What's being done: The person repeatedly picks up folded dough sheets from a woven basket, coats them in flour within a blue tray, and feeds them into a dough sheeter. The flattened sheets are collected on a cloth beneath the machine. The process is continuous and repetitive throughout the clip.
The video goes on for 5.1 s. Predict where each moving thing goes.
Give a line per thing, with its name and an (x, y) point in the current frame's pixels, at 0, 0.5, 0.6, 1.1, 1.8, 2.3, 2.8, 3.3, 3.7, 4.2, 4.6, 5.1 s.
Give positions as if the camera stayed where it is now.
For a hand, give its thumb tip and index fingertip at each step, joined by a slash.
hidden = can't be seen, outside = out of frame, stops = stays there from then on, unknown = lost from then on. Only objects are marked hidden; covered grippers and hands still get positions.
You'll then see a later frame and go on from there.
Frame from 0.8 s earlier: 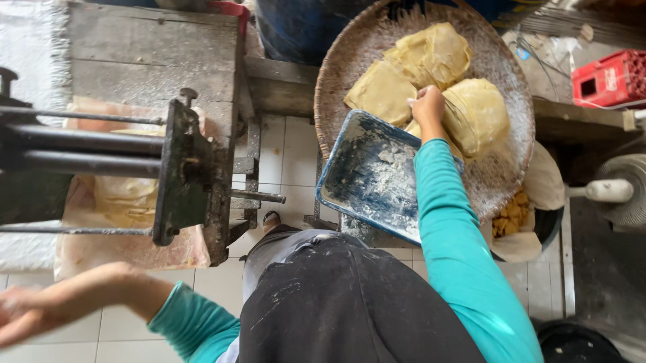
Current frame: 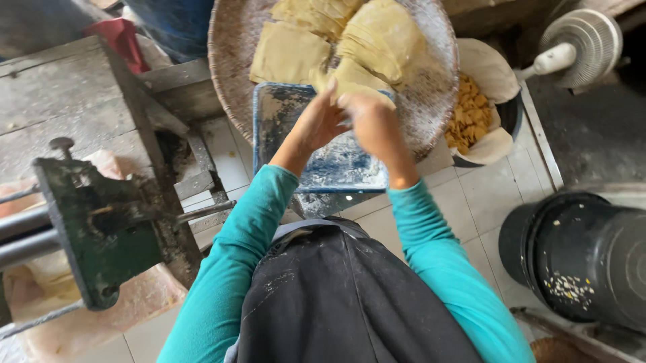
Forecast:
folded yellow dough sheet: (353, 89) (339, 138) (336, 140) (350, 113) (240, 208) (87, 337) (59, 278) stops
folded yellow dough sheet: hidden hidden hidden hidden hidden hidden (326, 80) (339, 74) (324, 131) (329, 137) (274, 153) (124, 359)
left hand: (325, 87)/(342, 94) (320, 149)/(312, 128) (329, 152)/(320, 133) (307, 129)/(331, 126) (225, 226)/(222, 201) (84, 351)/(61, 340) outside (283, 120)/(291, 113) (304, 141)/(298, 133) (317, 140)/(301, 121) (239, 155)/(267, 136) (81, 348)/(100, 300)
right hand: (352, 107)/(345, 107) (357, 141)/(373, 123) (356, 138)/(367, 126) (338, 124)/(338, 122) (348, 84)/(345, 83) (295, 55)/(302, 46) (298, 41)/(302, 32) (337, 79)/(330, 77) (331, 149)/(332, 141) (345, 132)/(352, 126) (270, 192)/(267, 182) (307, 93)/(303, 97)

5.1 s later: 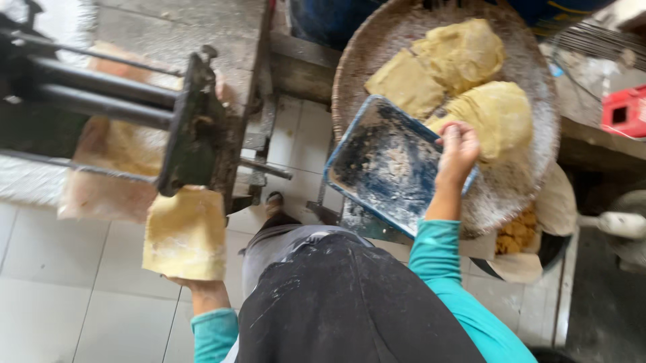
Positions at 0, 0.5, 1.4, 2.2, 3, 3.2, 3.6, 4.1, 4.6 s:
folded yellow dough sheet: (186, 234) (142, 142) (152, 130) stops
folded yellow dough sheet: (405, 84) (405, 84) (418, 92) (467, 85) (403, 171) (406, 173) (406, 170) (393, 165) (409, 172)
left hand: (164, 202)/(195, 177) (124, 154)/(142, 134) unknown
right hand: (452, 131)/(447, 131) (470, 100)/(469, 98) (429, 102)/(450, 94) (503, 92)/(501, 83) (413, 190)/(428, 176) (425, 189)/(434, 178) (387, 117)/(385, 117) (392, 171)/(397, 155) (435, 176)/(459, 165)

